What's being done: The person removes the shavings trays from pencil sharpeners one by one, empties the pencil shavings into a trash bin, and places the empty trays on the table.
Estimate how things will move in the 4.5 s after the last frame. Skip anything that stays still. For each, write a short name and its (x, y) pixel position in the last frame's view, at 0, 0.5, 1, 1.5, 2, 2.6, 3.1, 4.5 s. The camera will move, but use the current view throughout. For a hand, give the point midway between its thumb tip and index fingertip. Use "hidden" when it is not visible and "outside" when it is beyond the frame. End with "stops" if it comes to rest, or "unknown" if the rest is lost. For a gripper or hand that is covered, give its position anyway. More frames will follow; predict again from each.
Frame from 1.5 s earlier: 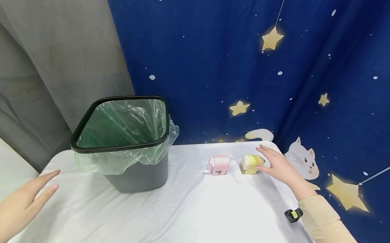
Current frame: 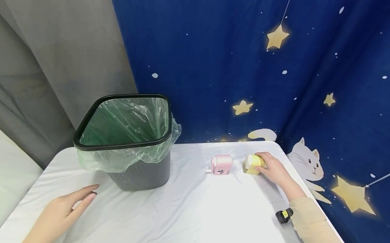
yellow and white pencil sharpener: (255, 163) (256, 165) (255, 165) (249, 166) (246, 172) (237, 182) (228, 195) (209, 225)
translucent yellow shavings tray: (246, 167) (247, 168) (246, 169) (240, 169) (234, 175) (223, 185) (213, 199) (194, 228)
left hand: (92, 194) (103, 193) (110, 194) (125, 196) (143, 197) (159, 202) (173, 207) (194, 226)
right hand: (252, 161) (253, 163) (253, 164) (247, 165) (243, 172) (233, 182) (225, 196) (203, 226)

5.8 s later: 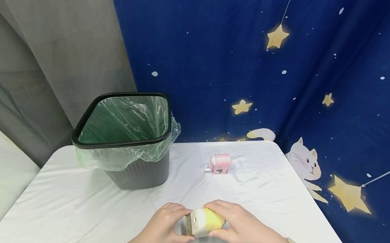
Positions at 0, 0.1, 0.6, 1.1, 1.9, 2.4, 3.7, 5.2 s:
yellow and white pencil sharpener: (207, 221) (206, 222) (206, 222) (206, 223) (216, 216) (220, 210) stops
translucent yellow shavings tray: (190, 225) (189, 225) (189, 226) (189, 227) (188, 219) (178, 206) (135, 197) (99, 167)
left hand: (191, 227) (191, 228) (190, 229) (191, 232) (178, 220) (168, 209) (126, 203) (84, 173)
right hand: (202, 224) (202, 224) (201, 225) (201, 225) (213, 216) (215, 210) (213, 209) (223, 152)

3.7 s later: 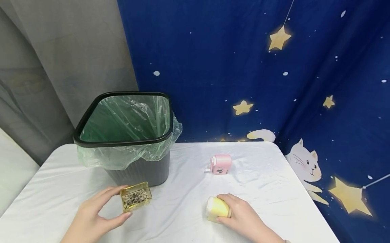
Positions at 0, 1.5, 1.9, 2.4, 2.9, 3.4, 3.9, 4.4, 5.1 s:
translucent yellow shavings tray: (136, 196) (100, 166) (97, 153) (91, 138) (92, 129) (95, 126) (96, 123) (100, 118) (92, 102)
left hand: (127, 202) (86, 172) (82, 158) (76, 141) (77, 131) (82, 128) (84, 125) (88, 119) (80, 103)
right hand: (213, 209) (224, 152) (214, 142) (201, 127) (181, 123) (167, 126) stops

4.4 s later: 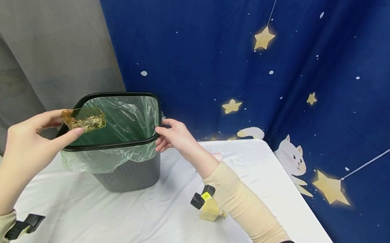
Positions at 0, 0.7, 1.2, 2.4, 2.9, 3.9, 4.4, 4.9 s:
translucent yellow shavings tray: (85, 119) (76, 103) (74, 94) (82, 95) (84, 97) (89, 103) stops
left hand: (72, 121) (63, 105) (61, 96) (68, 94) (70, 97) (78, 99) (77, 100) (76, 104)

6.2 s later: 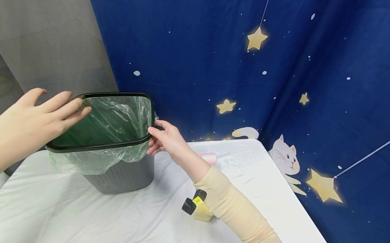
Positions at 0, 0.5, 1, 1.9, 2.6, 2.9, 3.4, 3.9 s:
translucent yellow shavings tray: (80, 105) (80, 105) hidden hidden hidden (82, 109) (81, 108) (73, 104)
left hand: (69, 108) (69, 109) (67, 114) (72, 111) (68, 113) (71, 107) (72, 103) (61, 101)

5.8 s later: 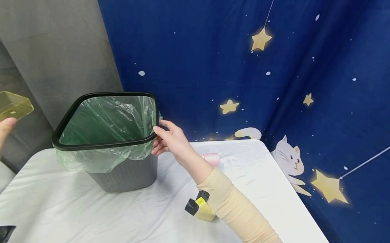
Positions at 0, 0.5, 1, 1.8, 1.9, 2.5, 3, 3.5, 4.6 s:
translucent yellow shavings tray: hidden hidden (18, 148) (44, 169) (49, 172) (59, 181) (61, 186) (64, 186) (64, 187)

